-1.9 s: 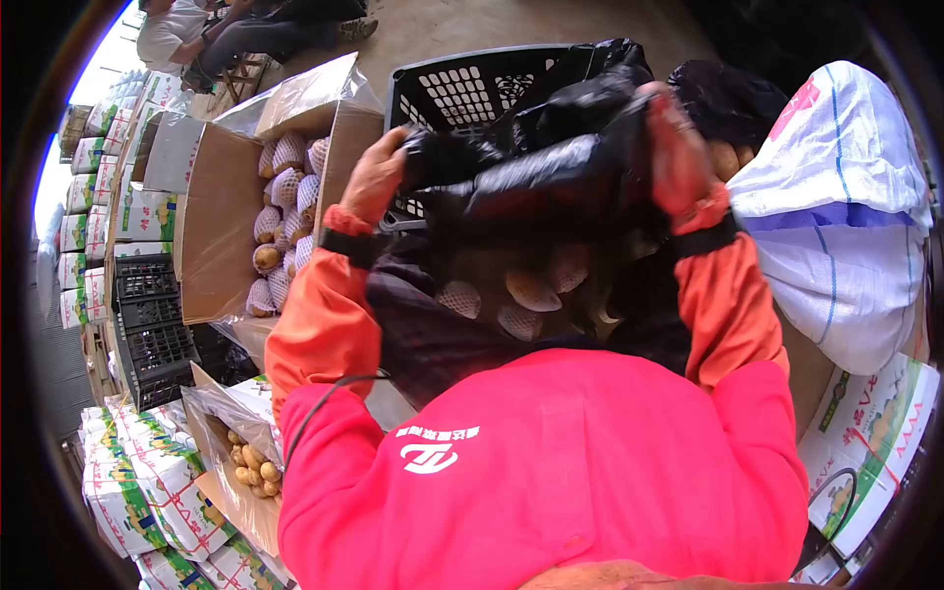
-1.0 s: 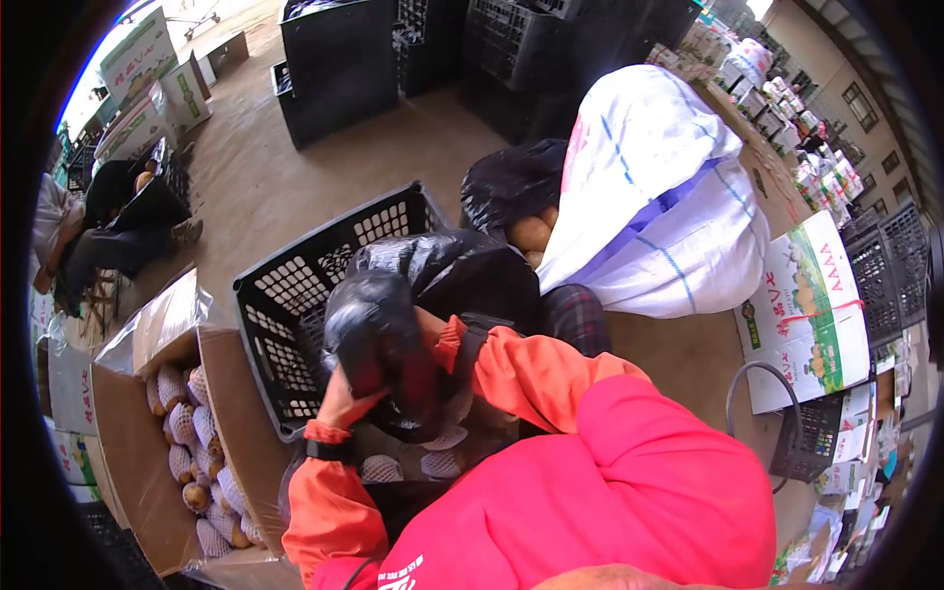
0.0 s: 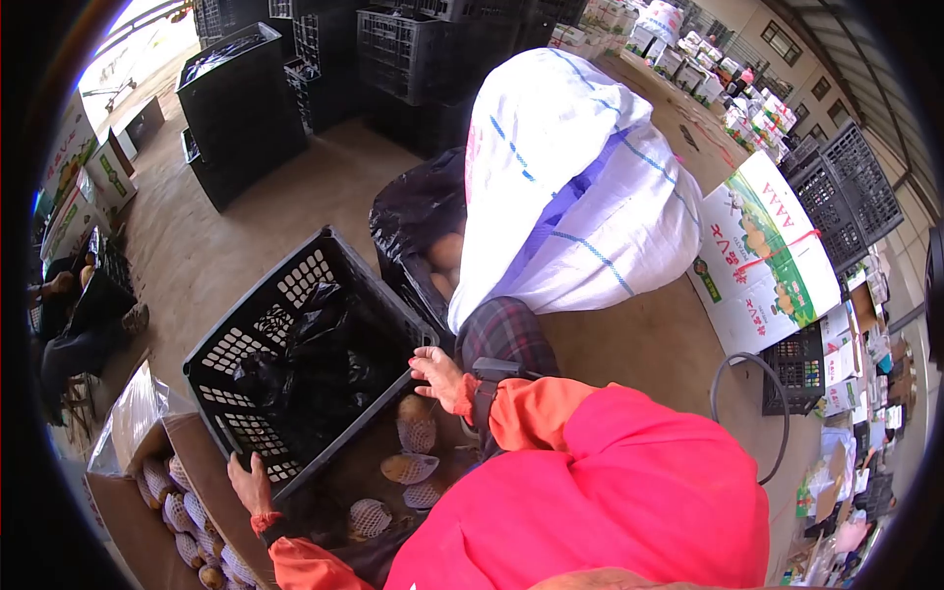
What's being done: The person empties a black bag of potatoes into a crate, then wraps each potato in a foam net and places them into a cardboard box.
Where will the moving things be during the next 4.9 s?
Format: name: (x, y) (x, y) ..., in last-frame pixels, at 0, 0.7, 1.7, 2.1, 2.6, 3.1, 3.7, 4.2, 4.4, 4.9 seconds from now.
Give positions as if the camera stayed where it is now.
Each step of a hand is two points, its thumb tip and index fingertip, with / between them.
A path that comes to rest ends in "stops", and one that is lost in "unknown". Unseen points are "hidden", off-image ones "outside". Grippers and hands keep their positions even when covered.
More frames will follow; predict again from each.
black perforated plastic crate: (313, 366) (287, 386) (223, 430) (249, 431) (251, 425) (237, 478) (157, 561) hidden hidden hidden
left hand: (252, 457)/(231, 453) (268, 471)/(270, 478) (265, 545)/(244, 519) (331, 555)/(304, 536) (360, 556)/(328, 536) (377, 572)/(337, 552) outside unknown
right hand: (412, 359)/(413, 354) (397, 372)/(398, 378) (416, 343)/(400, 336) (409, 338)/(404, 331) (385, 305)/(386, 309) (384, 308)/(376, 307) (239, 400)/(203, 378) unknown

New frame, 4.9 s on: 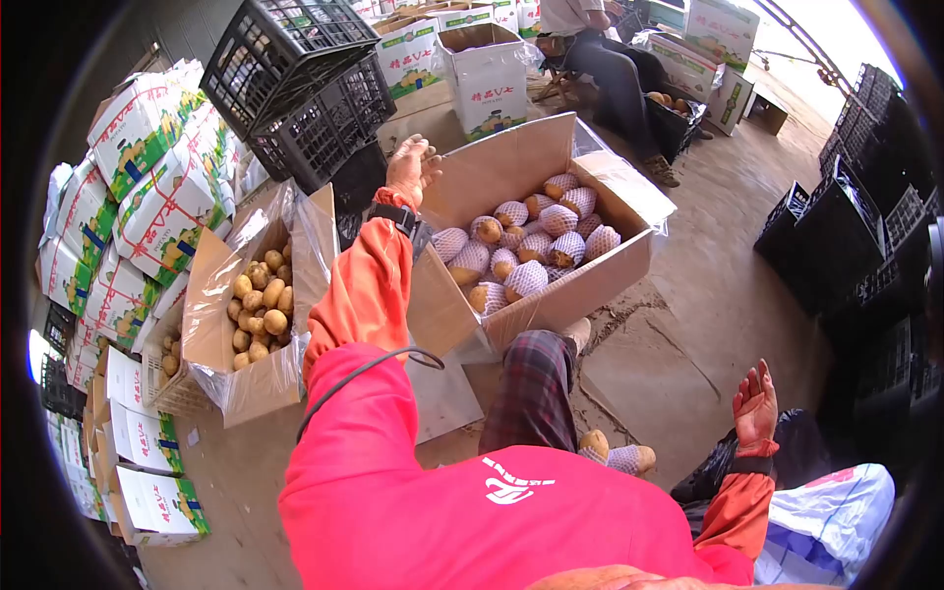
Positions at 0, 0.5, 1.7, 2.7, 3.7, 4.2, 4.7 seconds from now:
black-lined crate of potatoes: (767, 457) (767, 457) (767, 457) (761, 478) (760, 495) (768, 490) (754, 497)
white woven sack of foam nets: (826, 524) (826, 524) (816, 550) (802, 560) (795, 581) stops
left hand: (423, 141)/(423, 137) (531, 209)/(541, 204) (695, 487)/(697, 488) (715, 527)/(727, 525) (720, 503)/(724, 501) (732, 472)/(731, 470) (747, 457)/(747, 455)
right hand: (768, 376)/(763, 361) (772, 417)/(773, 404) (743, 545)/(771, 512) (741, 560)/(748, 551) (753, 551)/(763, 539) (739, 506)/(753, 493) (716, 534)/(721, 517)

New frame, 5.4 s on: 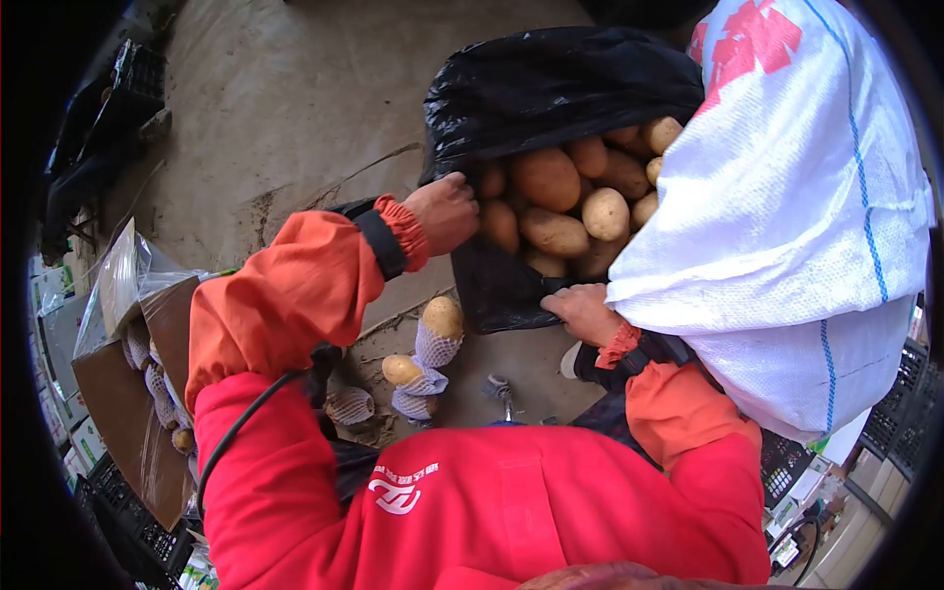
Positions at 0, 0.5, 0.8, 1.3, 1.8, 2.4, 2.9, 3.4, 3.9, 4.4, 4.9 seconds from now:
black-lined crate of potatoes: (568, 180) (383, 244) (294, 255) (447, 253) (447, 253) (447, 253) (433, 236) stops
white woven sack of foam nets: (789, 221) (789, 221) (608, 220) (682, 196) (745, 194) (729, 241) stops
oblong potato: hidden hidden hidden hidden hidden hidden (360, 189) (376, 177) (407, 282) (506, 464) (473, 536)
purple foam net: hidden hidden hidden hidden hidden hidden hidden hidden hidden (666, 353) (581, 432)
left hand: (454, 228)/(451, 226) (317, 321)/(319, 317) (301, 367)/(306, 342) (380, 514)/(312, 445) (589, 419)/(595, 362) (387, 191)/(410, 201) (264, 94)/(260, 95) (374, 209)/(355, 161) (383, 333)/(424, 279) (514, 553)/(524, 465) outside/(470, 530)
right hand: (564, 312)/(552, 306) (429, 386)/(421, 379) (355, 467)/(338, 456) (609, 465)/(622, 454) (744, 299)/(756, 273) (625, 554)/(606, 539) (512, 128)/(509, 82) (379, 346)/(349, 313) (693, 330)/(706, 309) (706, 388)/(721, 368) (495, 499)/(484, 481)

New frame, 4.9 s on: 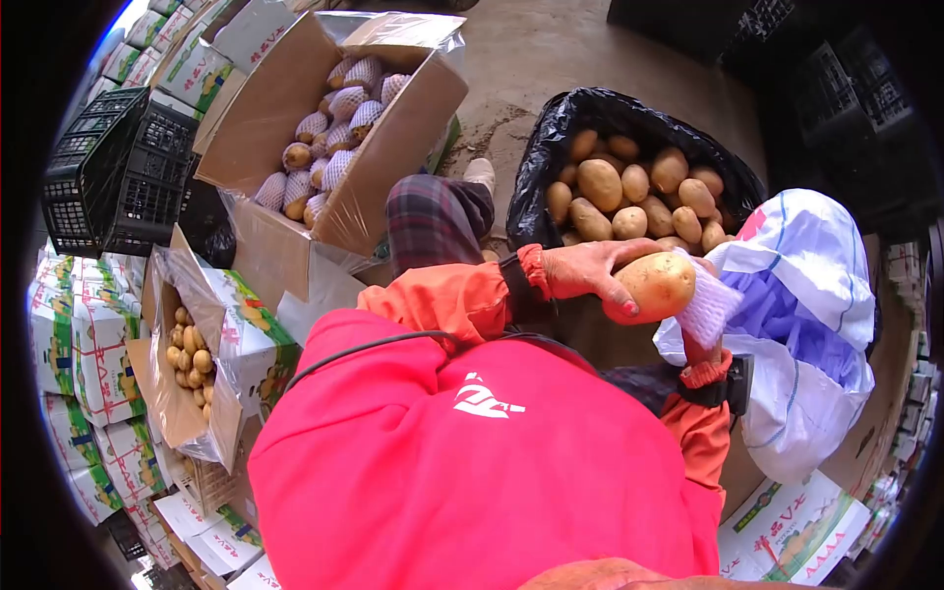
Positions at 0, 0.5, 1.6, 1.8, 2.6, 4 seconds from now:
oblong potato: (652, 288) (616, 252) (300, 199) (300, 199) (300, 199) hidden
purple foam net: (708, 305) (660, 247) (305, 190) (305, 190) (305, 190) hidden
oblong potato: (590, 220) hidden (596, 227) (599, 230) (655, 325) (308, 202)
purple foam net: hidden hidden hidden hidden (649, 262) (311, 193)
left hand: (636, 318)/(674, 261) (603, 270)/(627, 214) (573, 229)/(601, 212) (584, 233)/(609, 214) (628, 352)/(679, 302) (603, 241)/(611, 206)
right hand: (668, 283)/(679, 257) (683, 218)/(673, 210) (772, 329)/(776, 315) (739, 319)/(741, 293) (689, 271)/(688, 258) (767, 325)/(774, 315)

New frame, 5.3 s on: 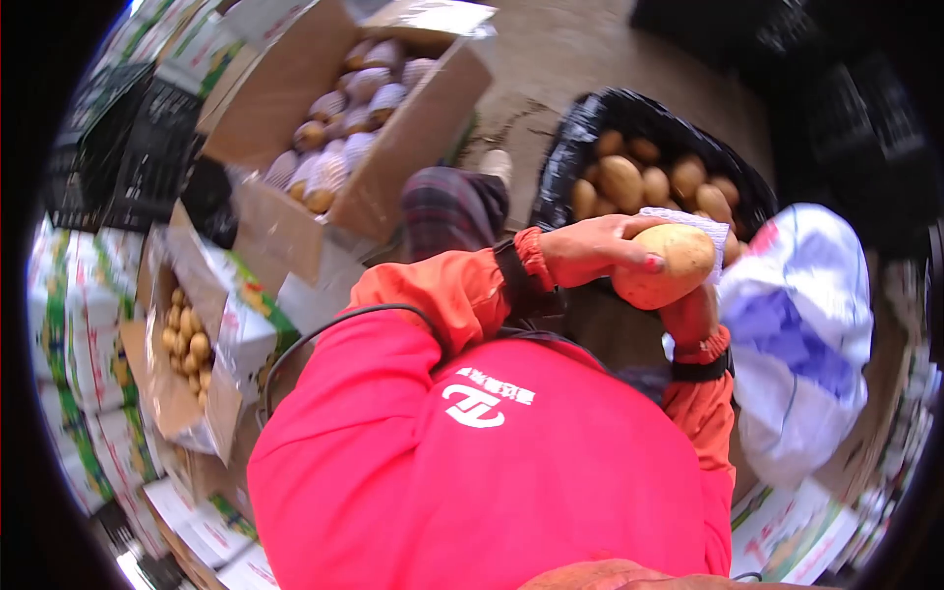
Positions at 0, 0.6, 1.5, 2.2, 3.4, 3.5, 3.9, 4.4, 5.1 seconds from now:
oval potato: (662, 265) (316, 140) stops
purple foam net: (696, 236) (322, 133) stops
large potato: (636, 258) (636, 258) (647, 251) (682, 266) (399, 22) (404, 50) (397, 56) stops
purple foam net: hidden hidden (762, 327) (744, 312) (409, 10) (411, 40) (409, 47) stops
large potato: (619, 181) (619, 181) (619, 181) (619, 181) (619, 181) (619, 181) (619, 181) (636, 198) (715, 336)
left hand: (665, 265)/(689, 233) (323, 143)/(319, 129) (643, 274)/(639, 230) (682, 270)/(688, 239) (407, 32)/(394, 20) (403, 55)/(393, 35) (555, 89)/(562, 77) (628, 209)/(654, 180) (681, 361)/(742, 314)
right hand: (677, 264)/(677, 232) (733, 290)/(733, 285) (772, 344)/(777, 325) (760, 317)/(761, 308) (630, 223)/(626, 212) (649, 241)/(645, 231) (687, 279)/(684, 270) (778, 340)/(789, 331) (753, 323)/(757, 307)

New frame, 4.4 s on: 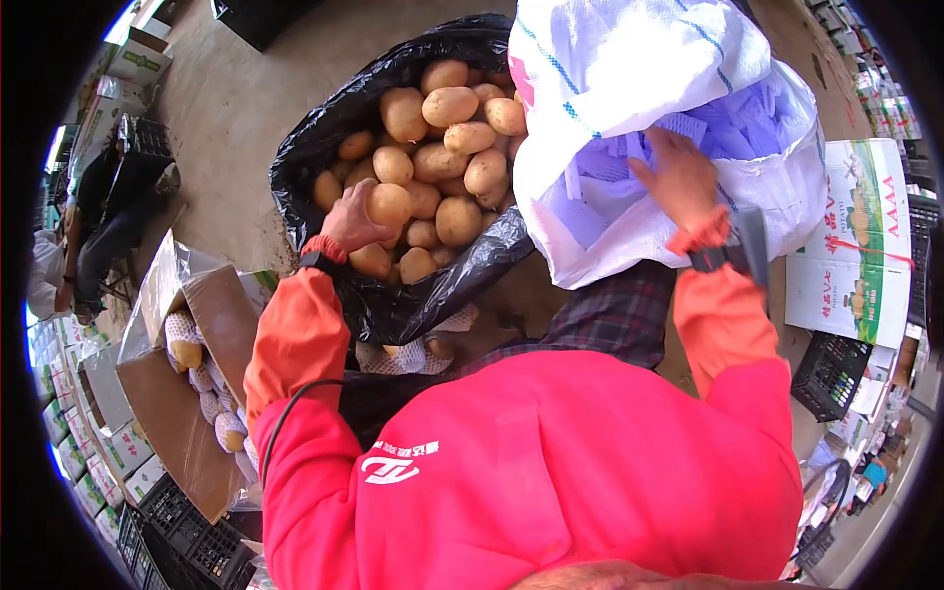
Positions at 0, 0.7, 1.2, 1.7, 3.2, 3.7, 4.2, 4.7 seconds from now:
large potato: (385, 208) (522, 358) (320, 359) (153, 346) (183, 324) stops
purple foam net: hidden (530, 270) (304, 315) (147, 339) (181, 316) stops
oval potato: (392, 165) (392, 165) (392, 165) (392, 165) (565, 304) (356, 332) (212, 371) hidden
purple foam net: hidden hidden hidden hidden (583, 245) (347, 304) (207, 367) hidden
left hand: (387, 235)/(373, 180) (514, 419)/(522, 309) (281, 425)/(298, 322) (172, 357)/(157, 346) (564, 368)/(567, 274) (338, 375)/(321, 305) (211, 371)/(204, 368) (367, 269)/(377, 240)
right hand: (647, 152)/(647, 130) (561, 271)/(543, 251) (322, 275)/(299, 277) (353, 326)/(340, 324) (597, 241)/(588, 221) (375, 291)/(364, 280) (428, 276)/(422, 270) (642, 172)/(634, 162)

